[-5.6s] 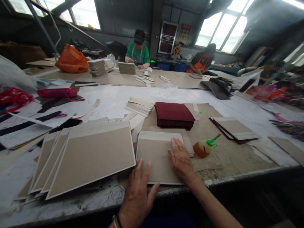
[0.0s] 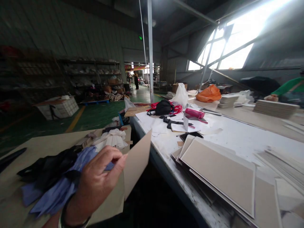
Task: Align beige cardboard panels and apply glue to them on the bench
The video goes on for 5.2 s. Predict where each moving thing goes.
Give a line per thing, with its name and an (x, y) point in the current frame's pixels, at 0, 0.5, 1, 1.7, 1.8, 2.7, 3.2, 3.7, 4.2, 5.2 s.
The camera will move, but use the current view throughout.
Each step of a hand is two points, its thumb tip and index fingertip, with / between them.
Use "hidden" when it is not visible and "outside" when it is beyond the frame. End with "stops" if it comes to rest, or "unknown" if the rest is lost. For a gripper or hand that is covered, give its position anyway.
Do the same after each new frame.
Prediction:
beige cardboard panel: (137, 161) outside hidden outside outside outside outside outside outside outside
left hand: (123, 158)/(122, 162) (229, 213)/(224, 219) outside outside outside outside outside outside outside outside

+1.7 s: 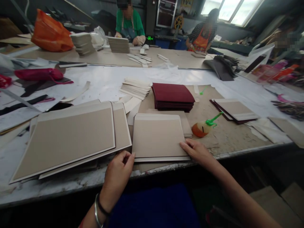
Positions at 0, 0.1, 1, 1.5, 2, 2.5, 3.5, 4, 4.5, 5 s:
left hand: (134, 154)/(133, 162) (136, 154)/(133, 163) (136, 155)/(132, 164) (135, 155)/(132, 162) (137, 155)/(132, 164) (134, 155)/(133, 163) (135, 156)/(133, 164) (134, 157)/(132, 152) (142, 160)/(153, 153) (162, 167)/(161, 149)

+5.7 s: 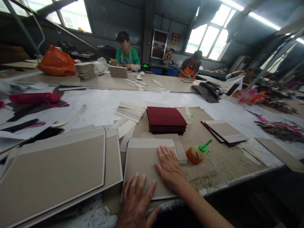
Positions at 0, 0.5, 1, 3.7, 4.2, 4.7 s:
beige cardboard panel: (150, 172) (150, 172) (151, 172) hidden hidden (54, 175)
beige cardboard panel: hidden hidden hidden outside outside (209, 212)
left hand: (152, 201)/(156, 182) (152, 207)/(154, 183) (132, 206)/(120, 186) unknown
right hand: (157, 163)/(158, 148) (159, 155)/(159, 150) (182, 173)/(180, 174) outside outside outside

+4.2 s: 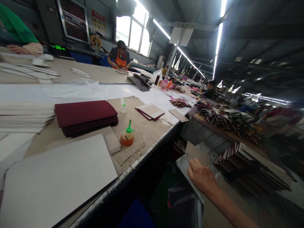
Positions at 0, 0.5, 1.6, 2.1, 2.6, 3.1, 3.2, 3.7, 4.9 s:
beige cardboard panel: (209, 174) (110, 180) (64, 179) (67, 180) (67, 179) (67, 180) (69, 180) (67, 180) (66, 184)
right hand: (192, 166)/(191, 169) (139, 174)/(143, 178) (107, 168)/(115, 176) (107, 171)/(116, 178) (108, 173)/(117, 178) (107, 175)/(116, 181) (107, 175)/(116, 181) (107, 175)/(116, 180) (110, 173)/(115, 180)

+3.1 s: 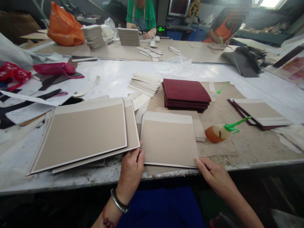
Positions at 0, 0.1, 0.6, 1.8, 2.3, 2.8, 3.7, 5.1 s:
left hand: (143, 151)/(142, 142) (143, 151)/(142, 142) (143, 153)/(142, 143) (143, 163)/(144, 152) (145, 163)/(145, 151) (144, 162)/(146, 151) (142, 162)/(146, 152) (150, 166)/(154, 155)

